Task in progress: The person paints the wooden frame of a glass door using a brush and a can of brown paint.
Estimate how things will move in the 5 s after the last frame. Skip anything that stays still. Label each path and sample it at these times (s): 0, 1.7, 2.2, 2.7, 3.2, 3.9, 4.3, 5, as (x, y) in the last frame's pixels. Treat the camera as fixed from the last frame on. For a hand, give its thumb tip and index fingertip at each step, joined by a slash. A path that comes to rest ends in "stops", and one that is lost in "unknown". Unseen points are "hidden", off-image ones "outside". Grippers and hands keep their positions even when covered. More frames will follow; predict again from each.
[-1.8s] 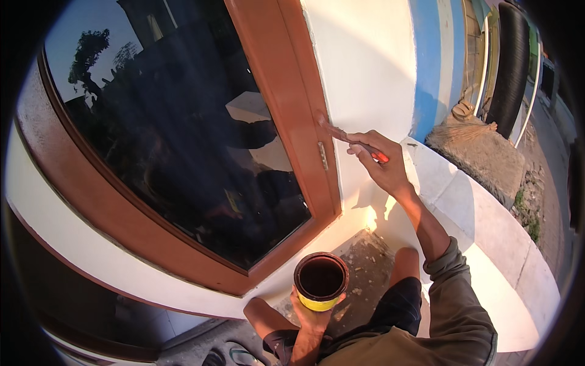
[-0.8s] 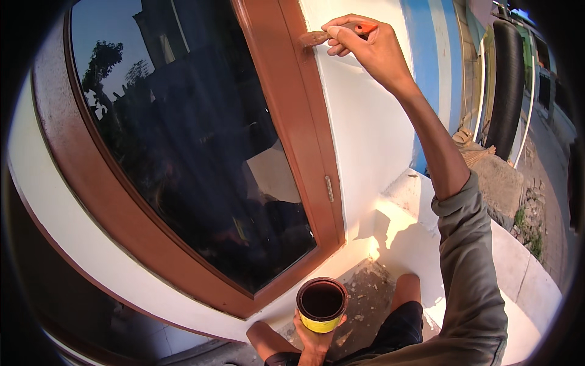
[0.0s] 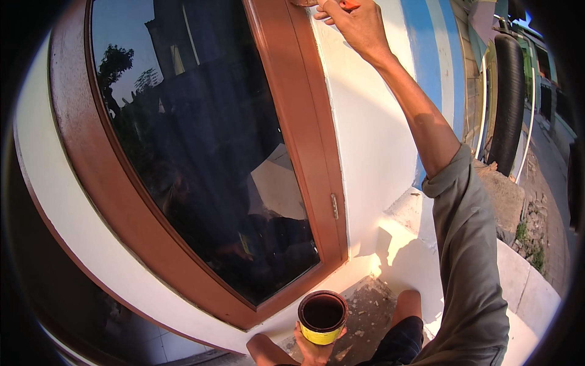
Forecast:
paintbrush with red-tipped handle: (325, 3) (335, 33) (339, 53) (347, 58) (354, 122) (356, 193) (361, 158) (357, 234)
right hand: outside (329, 22)/(327, 25) (341, 50)/(336, 49) (341, 55)/(338, 64) outside (359, 199)/(354, 190) (358, 167)/(353, 160) (362, 238)/(358, 231)

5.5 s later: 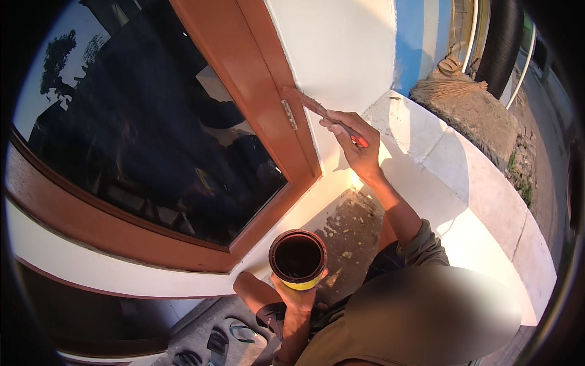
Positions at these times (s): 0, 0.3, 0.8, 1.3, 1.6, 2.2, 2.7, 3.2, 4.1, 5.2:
paintbrush with red-tipped handle: (327, 115) (323, 150) (325, 125) (328, 148) (332, 162) (329, 163) (331, 165) (333, 178) (332, 183) (336, 183)
right hand: (331, 128)/(327, 114) (328, 160)/(324, 147) (326, 131)/(321, 121) (331, 155)/(327, 143) (336, 162)/(331, 154) (334, 168)/(331, 156) (332, 169)/(329, 161) (333, 182)/(330, 171) (335, 188)/(332, 178) (339, 181)/(333, 181)

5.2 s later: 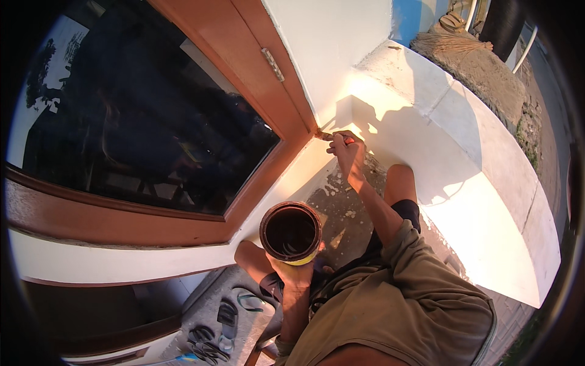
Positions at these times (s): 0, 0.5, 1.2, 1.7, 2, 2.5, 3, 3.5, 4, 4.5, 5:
paintbrush with red-tipped handle: (335, 138) (332, 136) (333, 138) (330, 124) (338, 138) (327, 119) (319, 123) (328, 137) (324, 119) (329, 130) (324, 112)
right hand: (337, 135)/(331, 137) (333, 132)/(328, 130) (337, 136)/(332, 134) (332, 122)/(329, 118) (340, 136)/(337, 131) (327, 121)/(324, 115) (326, 134)/(323, 119) (328, 145)/(325, 131) (328, 130)/(325, 114) (331, 140)/(328, 125) (327, 122)/(322, 106)

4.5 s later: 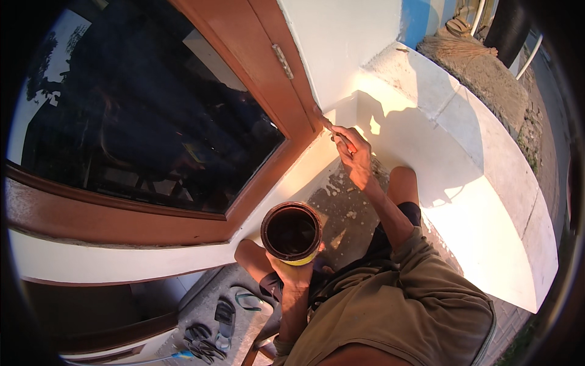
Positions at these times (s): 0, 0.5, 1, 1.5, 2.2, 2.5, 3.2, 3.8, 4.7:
paintbrush with red-tipped handle: (335, 130) (331, 112) (333, 128) (332, 111) (330, 116) (371, 117) (332, 208) (348, 195) (338, 192)
yellow can of brown paint: (292, 232) (292, 233) (291, 233) (292, 233) (294, 231) (301, 221) (333, 219) (330, 213) (301, 207)
left hand: (267, 241)/(289, 218) (267, 241)/(290, 217) (266, 241)/(290, 218) (266, 241)/(292, 218) (268, 240)/(292, 216) (274, 231)/(296, 207) (298, 221)/(321, 206) (294, 221)/(318, 203) (279, 218)/(297, 200)
right hand: (336, 141)/(334, 125) (333, 122)/(329, 106) (337, 137)/(333, 122) (333, 121)/(330, 105) (332, 125)/(327, 111) (387, 125)/(383, 111) (328, 220)/(325, 210) (352, 183)/(356, 182) (361, 184)/(347, 187)

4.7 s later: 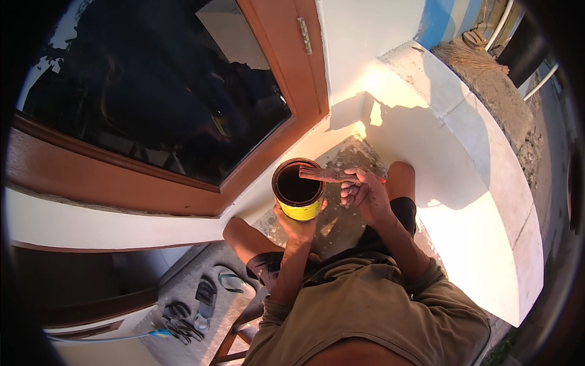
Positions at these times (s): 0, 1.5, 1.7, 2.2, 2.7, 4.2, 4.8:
paintbrush with red-tipped handle: (340, 177) (291, 168) (309, 150) (300, 160) (295, 163) (255, 203) (261, 206)
yellow can of brown paint: (298, 188) (264, 225) (264, 227) (275, 243) (271, 242) (239, 264) (231, 265)
left hand: (275, 197)/(296, 180) (246, 231)/(261, 212) (246, 234)/(260, 214) (261, 240)/(272, 215) (250, 239)/(265, 219) (230, 259)/(240, 239) (216, 259)/(231, 238)
right hand: (364, 171)/(350, 172) (294, 175)/(294, 161) (312, 161)/(311, 149) (303, 167)/(301, 154) (296, 169)/(294, 160) (257, 205)/(254, 196) (264, 213)/(257, 201)

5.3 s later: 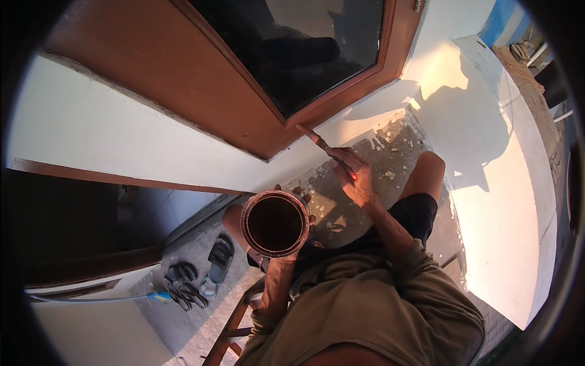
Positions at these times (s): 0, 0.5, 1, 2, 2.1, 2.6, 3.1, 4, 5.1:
paintbrush with red-tipped handle: (328, 151) (308, 166) (299, 157) (326, 149) (336, 147) (367, 123) (319, 157) (406, 98) (328, 143)
left hand: (256, 213)/(276, 187) (253, 214)/(274, 188) (255, 209)/(275, 186) (259, 205)/(280, 183) (257, 206)/(276, 185) (259, 207)/(277, 184) (264, 205)/(280, 182) stops
right hand: (328, 165)/(325, 148) (319, 172)/(311, 160) (315, 170)/(307, 157) (327, 164)/(322, 148) (337, 163)/(333, 148) (365, 134)/(364, 120) (328, 168)/(323, 152) (401, 107)/(403, 96) (332, 156)/(330, 137)

